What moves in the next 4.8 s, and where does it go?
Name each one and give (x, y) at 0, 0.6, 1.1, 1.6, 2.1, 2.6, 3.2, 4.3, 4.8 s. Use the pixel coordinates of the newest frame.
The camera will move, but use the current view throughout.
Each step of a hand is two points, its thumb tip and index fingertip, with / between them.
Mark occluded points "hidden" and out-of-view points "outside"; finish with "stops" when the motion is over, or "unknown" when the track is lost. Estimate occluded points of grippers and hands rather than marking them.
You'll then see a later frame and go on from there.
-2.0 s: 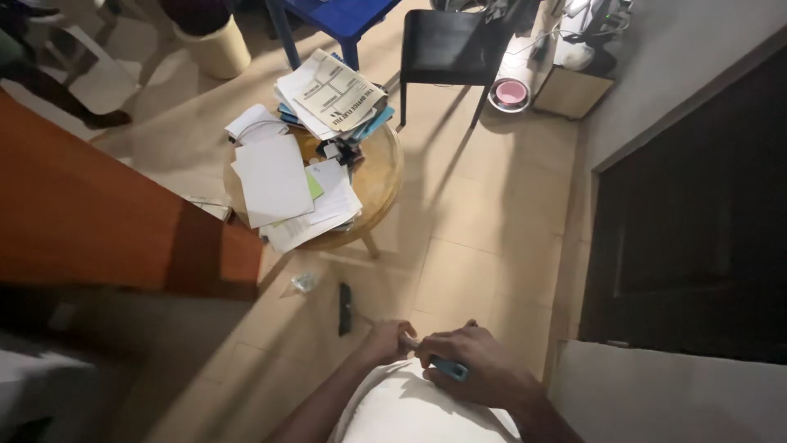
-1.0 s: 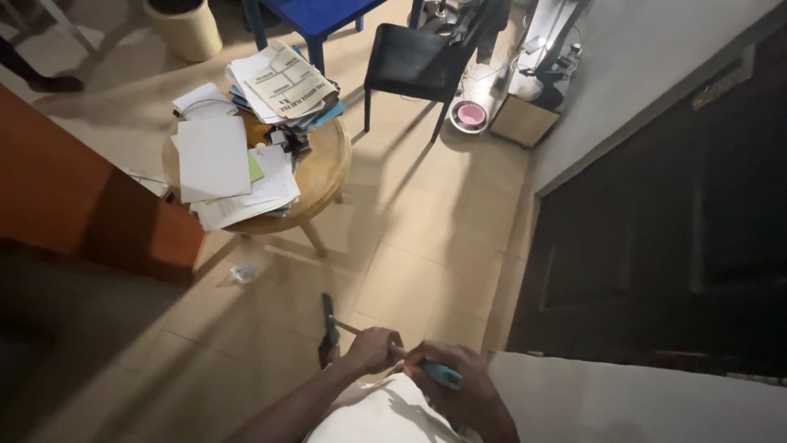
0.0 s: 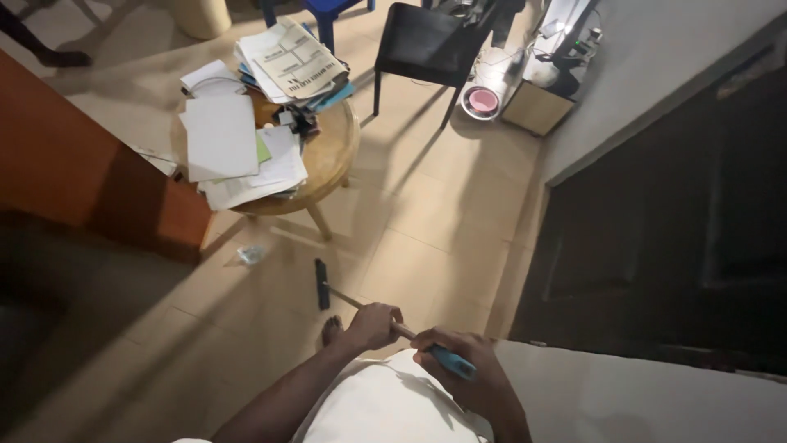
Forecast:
broom with blue grip and dark bristles: (400, 329) (416, 323) (352, 310) (370, 301) (330, 291) (331, 290) (373, 273) (447, 269) (413, 242)
left hand: (399, 332)/(397, 324) (421, 337)/(421, 327) (360, 321)/(359, 316) (389, 311)/(387, 311) (342, 306)/(345, 296) (351, 304)/(355, 295) (379, 311)/(387, 304) (443, 284)/(443, 282) (397, 245)/(412, 248)
right hand: (418, 356)/(419, 347) (412, 349)/(417, 338) (347, 326)/(352, 316) (342, 322)/(353, 313) (318, 292)/(326, 281) (321, 277)/(336, 298) (318, 299)/(331, 314) (389, 291)/(403, 301) (358, 264)/(373, 265)

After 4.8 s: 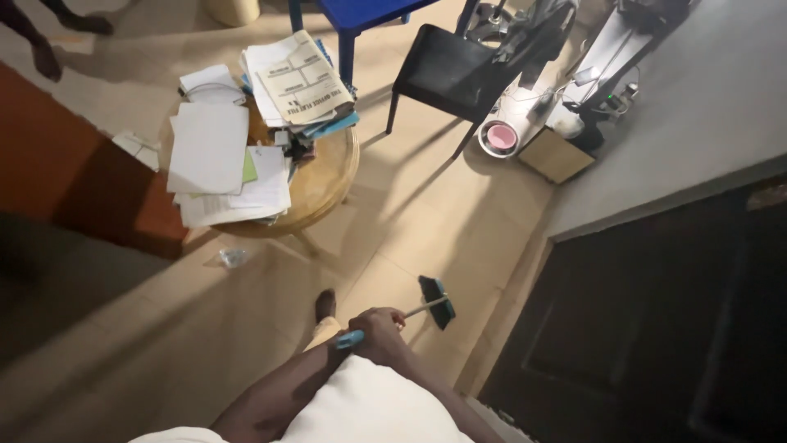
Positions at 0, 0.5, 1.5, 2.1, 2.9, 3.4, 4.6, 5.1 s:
broom with blue grip and dark bristles: (409, 313) (396, 260) (367, 204) (445, 255) (481, 247) (490, 251) (421, 190) (416, 155)
left hand: (393, 310)/(408, 314) (385, 253)/(399, 257) (384, 241)/(386, 235) (445, 275)/(446, 270) (478, 259)/(470, 260) (488, 291)/(497, 280) (428, 235)/(433, 233) (412, 189)/(423, 184)
right hand: (343, 333)/(360, 336) (342, 246)/(349, 248) (343, 189)/(360, 207) (453, 245)/(461, 260) (503, 252)/(512, 249) (492, 236)/(504, 245) (395, 156)/(405, 169) (411, 122)/(430, 139)

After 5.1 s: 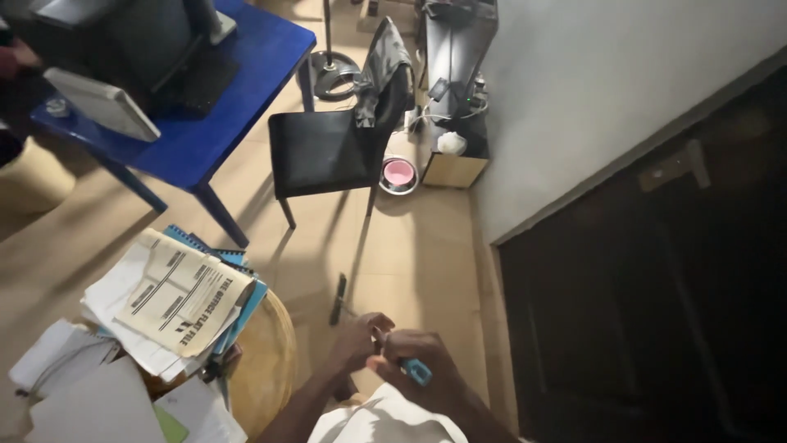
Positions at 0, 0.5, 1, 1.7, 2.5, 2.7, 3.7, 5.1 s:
broom with blue grip and dark bristles: (380, 337) (392, 313) (501, 333) (440, 279) (475, 239) (466, 220) (514, 201) (547, 173)
left hand: (386, 344)/(393, 328) (423, 329)/(420, 323) (496, 341)/(494, 336) (431, 288)/(426, 279) (469, 268)/(472, 261) (460, 248)/(460, 242) (496, 227)/(505, 226) (534, 200)/(538, 197)
right hand: (372, 361)/(403, 366) (418, 335)/(431, 342) (524, 354)/(540, 360) (478, 291)/(481, 289) (493, 228)/(498, 225) (492, 204)/(494, 203) (538, 183)/(539, 188) (577, 152)/(571, 160)

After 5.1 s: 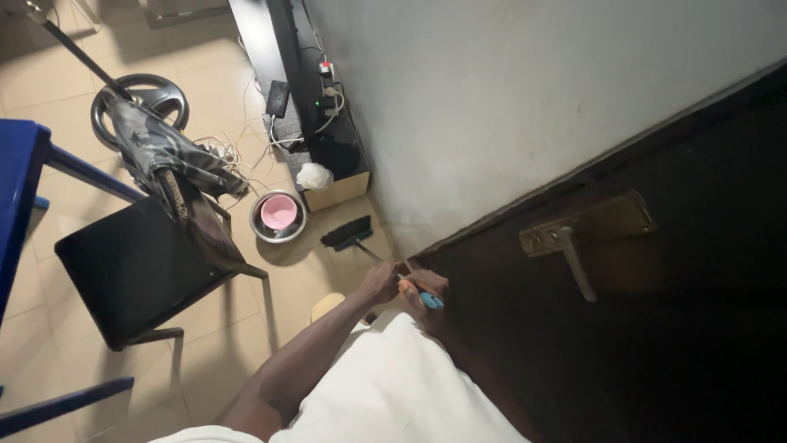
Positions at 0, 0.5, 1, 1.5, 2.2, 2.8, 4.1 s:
broom with blue grip and dark bristles: (395, 272) (364, 273) (334, 315) (330, 377) (372, 420) outside outside
left hand: (403, 279)/(406, 270) (388, 292)/(385, 268) (356, 343)/(361, 322) (355, 392)/(353, 377) (381, 431)/(380, 413) outside outside
right hand: (403, 286)/(404, 285) (371, 297)/(376, 306) (305, 368)/(313, 375) (277, 442)/outside outside outside outside

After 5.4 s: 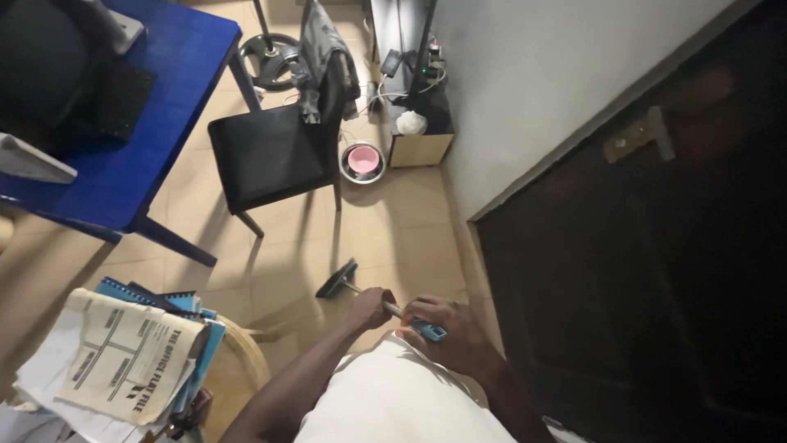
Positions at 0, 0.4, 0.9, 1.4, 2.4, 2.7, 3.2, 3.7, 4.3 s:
broom with blue grip and dark bristles: (390, 308) (424, 307) (443, 308) (443, 302) (326, 259) (348, 259) (377, 255) (347, 233) (442, 221)
left hand: (390, 309)/(392, 306) (422, 310)/(420, 305) (435, 310)/(434, 307) (439, 302)/(432, 301) (329, 268)/(328, 265) (351, 274)/(352, 272) (388, 277)/(389, 272) (355, 254)/(356, 245) (441, 241)/(445, 235)
right hand: (399, 334)/(406, 324) (450, 335)/(450, 327) (471, 337)/(464, 328) (474, 321)/(468, 312) (341, 266)/(339, 251) (359, 262)/(362, 253) (353, 258)/(366, 245) (362, 229)/(361, 218) (466, 227)/(464, 211)

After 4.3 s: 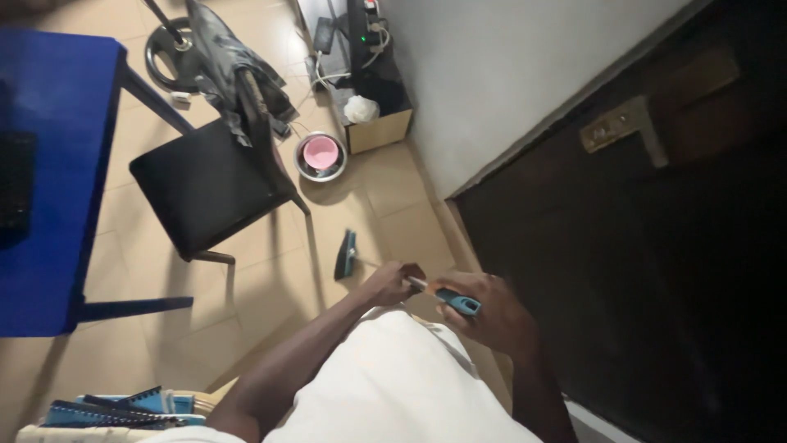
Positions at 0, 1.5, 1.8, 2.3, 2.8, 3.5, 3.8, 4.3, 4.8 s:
broom with blue grip and dark bristles: (413, 282) (451, 236) (431, 212) (426, 174) (412, 158) (434, 184) (460, 209) (440, 228) (424, 258)
left hand: (417, 289)/(420, 279) (451, 247)/(454, 238) (438, 227)/(437, 221) (430, 200)/(434, 191) (419, 190)/(423, 181) (450, 216)/(452, 211) (476, 228)/(475, 218) (457, 261)/(456, 248) (452, 257)/(441, 263)
right hand: (439, 312)/(434, 287) (468, 245)/(474, 246) (442, 213)/(450, 211) (438, 158)/(441, 157) (416, 162)/(420, 162) (450, 199)/(453, 197) (476, 212)/(478, 212) (439, 257)/(454, 249) (432, 299)/(440, 292)

